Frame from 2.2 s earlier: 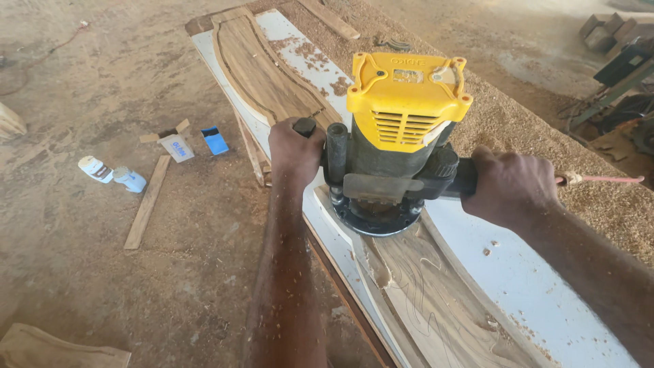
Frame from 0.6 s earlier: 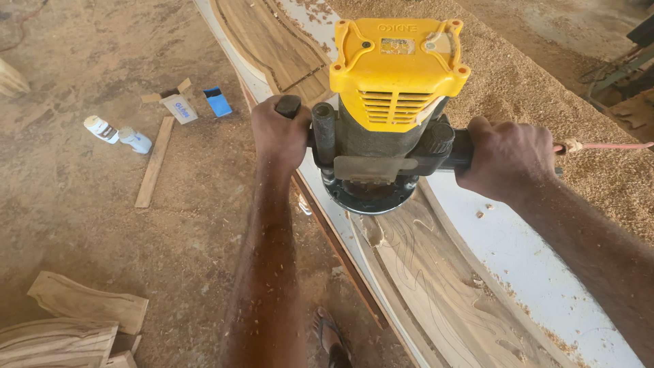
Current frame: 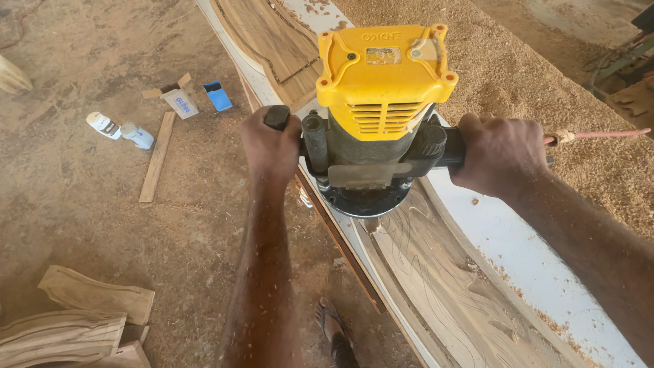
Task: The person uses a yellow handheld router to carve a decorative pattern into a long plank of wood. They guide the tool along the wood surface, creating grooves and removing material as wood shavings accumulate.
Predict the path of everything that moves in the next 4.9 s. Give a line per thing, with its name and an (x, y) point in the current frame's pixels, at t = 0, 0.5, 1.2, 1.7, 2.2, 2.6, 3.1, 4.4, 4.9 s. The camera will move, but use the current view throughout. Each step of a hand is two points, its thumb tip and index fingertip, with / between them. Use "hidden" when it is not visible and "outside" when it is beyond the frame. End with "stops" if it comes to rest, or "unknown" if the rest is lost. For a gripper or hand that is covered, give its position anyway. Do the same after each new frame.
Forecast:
yellow and black handheld router: (376, 125) (374, 143) (391, 169) (396, 177) (385, 183) (378, 183) (375, 186) (413, 180) (411, 178)
left hand: (293, 120)/(291, 127) (288, 141)/(284, 145) (294, 175)/(292, 189) (302, 176)/(299, 182) (302, 166)/(296, 169) (317, 154)/(305, 157) (328, 155)/(317, 150) (307, 175)/(300, 185) (303, 183)/(300, 190)
right hand: (457, 158)/(471, 145) (460, 167)/(474, 156) (472, 181)/(487, 173) (484, 202)/(497, 192) (481, 219)/(502, 213) (481, 231)/(503, 230) (489, 238)/(514, 241) (506, 192)/(528, 194) (498, 178)/(518, 178)

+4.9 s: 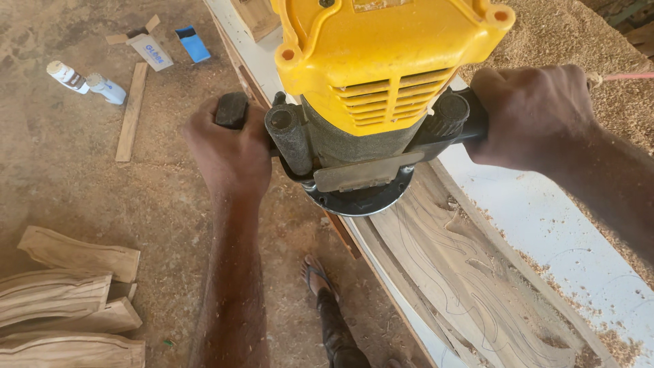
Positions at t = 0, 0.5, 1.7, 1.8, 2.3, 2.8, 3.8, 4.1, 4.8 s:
yellow and black handheld router: (376, 106) (353, 107) (271, 113) (271, 112) (274, 105) (270, 93) (290, 86) (293, 83) (307, 80)
left hand: (255, 110)/(251, 119) (240, 119)/(240, 136) (226, 127)/(219, 126) (229, 122)/(222, 126) (226, 118)/(219, 121) (219, 107)/(212, 105) (230, 94)/(225, 90) (232, 92)/(231, 97) (237, 94)/(242, 97)
right hand: (473, 108)/(494, 106) (459, 100)/(470, 100) (401, 117)/(413, 106) (401, 117)/(413, 105) (406, 112)/(411, 100) (405, 103)/(410, 91) (415, 98)/(415, 87) (419, 97)/(417, 86) (425, 93)/(420, 81)

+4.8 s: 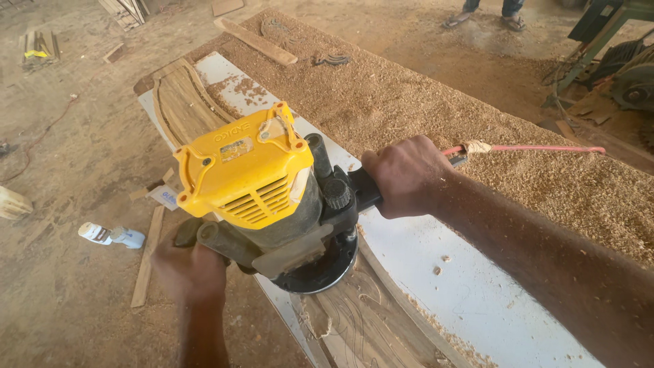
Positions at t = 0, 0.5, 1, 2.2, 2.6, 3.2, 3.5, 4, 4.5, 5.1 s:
yellow and black handheld router: (274, 200) (279, 194) (295, 187) (331, 280) (336, 284) (330, 293) (338, 284) (354, 274) (369, 271) (368, 274)
left hand: (209, 226)/(216, 227) (216, 219)/(222, 220) (223, 211)/(224, 217) (219, 314)/(220, 330) (221, 321)/(216, 339) (211, 353)/outside (220, 342)/(217, 364) (223, 341)/outside (229, 357)/outside outside
right hand: (391, 188)/(383, 179) (393, 190)/(386, 173) (397, 184)/(392, 169) (442, 262)/(447, 252) (446, 266)/(455, 254) (444, 262)/(442, 247) (455, 267)/(444, 242) (455, 249)/(455, 238) (458, 230)/(448, 209) (424, 233)/(379, 215)

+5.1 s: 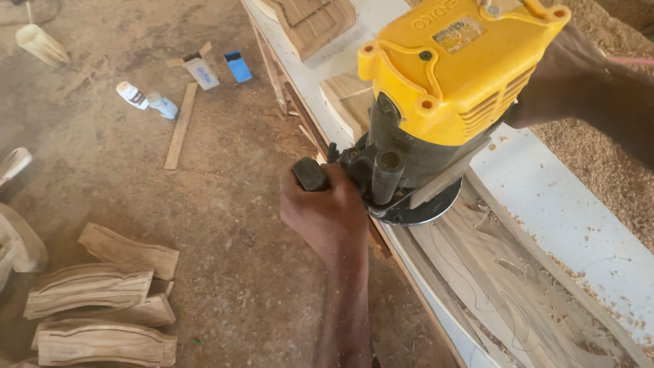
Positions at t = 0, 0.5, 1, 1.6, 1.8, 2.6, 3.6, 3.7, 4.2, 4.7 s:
yellow and black handheld router: (439, 110) (443, 103) (429, 106) (408, 104) (399, 109) (425, 116) (419, 136) (418, 140) (421, 151) (432, 158)
left hand: (321, 170)/(324, 178) (318, 145)/(318, 162) (307, 138)/(305, 152) (300, 125)/(297, 130) (300, 133)/(297, 143) (316, 134)/(313, 141) (306, 171)/(304, 190) (307, 177)/(307, 194) (312, 194)/(317, 215) (316, 204)/(319, 226)
right hand: (492, 96)/(458, 69) (524, 108)/(532, 80) (509, 111)/(511, 91) (503, 114)/(523, 115) (500, 120)/(517, 116) (517, 127)/(534, 122) (518, 138)/(523, 137) (518, 135)/(521, 136) (517, 141)/(531, 132) (522, 149)/(523, 119)

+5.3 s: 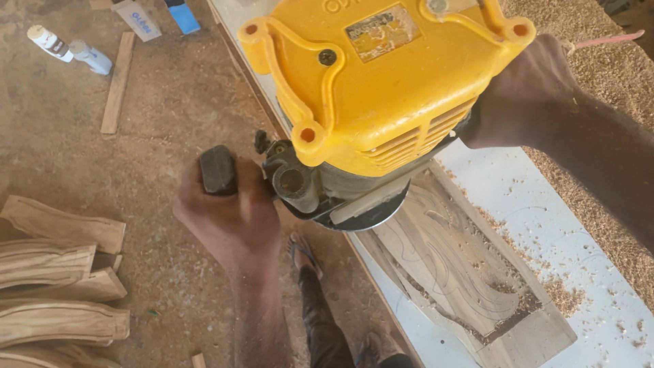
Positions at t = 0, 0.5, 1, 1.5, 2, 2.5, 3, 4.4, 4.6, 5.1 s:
yellow and black handheld router: (378, 118) (414, 103) (436, 87) (434, 82) (437, 72) (434, 63) (430, 61) (425, 82) (424, 86) (432, 89)
left hand: (243, 161)/(245, 189) (250, 138)/(248, 156) (270, 124)/(268, 134) (267, 123)/(266, 137) (270, 106)/(271, 118) (272, 91)/(272, 99) (271, 91)/(267, 97) (260, 128)/(260, 136) (256, 136)/(256, 145) (255, 141)/(257, 149)
right hand: (469, 104)/(455, 50) (489, 108)/(479, 53) (505, 106)/(485, 37) (510, 98)/(523, 66) (512, 106)/(546, 108) (502, 103)/(529, 97) (495, 98)/(515, 84) (481, 90)/(475, 35) stops

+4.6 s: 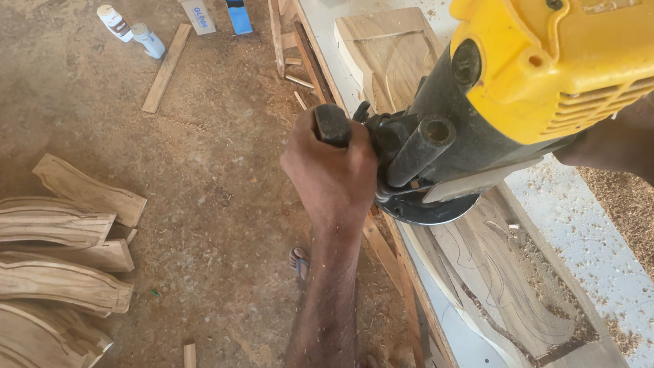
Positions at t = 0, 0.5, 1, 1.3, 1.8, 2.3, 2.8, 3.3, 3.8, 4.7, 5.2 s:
yellow and black handheld router: (509, 106) (516, 110) (524, 106) (525, 103) (519, 106) (513, 114) (512, 120) (507, 125) (484, 119) (453, 109) (421, 92)
left hand: (345, 125)/(344, 134) (343, 129)/(344, 137) (370, 99)/(365, 103) (379, 95)/(377, 98) (366, 100)/(361, 110) (362, 111)/(357, 115) (355, 125)/(352, 128) (350, 140)/(349, 143) (331, 121)/(331, 138) (318, 108)/(312, 125) (317, 77)/(315, 79)
right hand: (550, 121)/(554, 70) (549, 119)/(554, 72) (566, 165)/(578, 123) (565, 164)/(577, 124) (560, 155)/(573, 119) (549, 138)/(560, 108) (541, 132)/(552, 105) (531, 127)/(542, 105) (537, 130)/(550, 110) (527, 129)/(541, 118) (518, 142)/(537, 135)

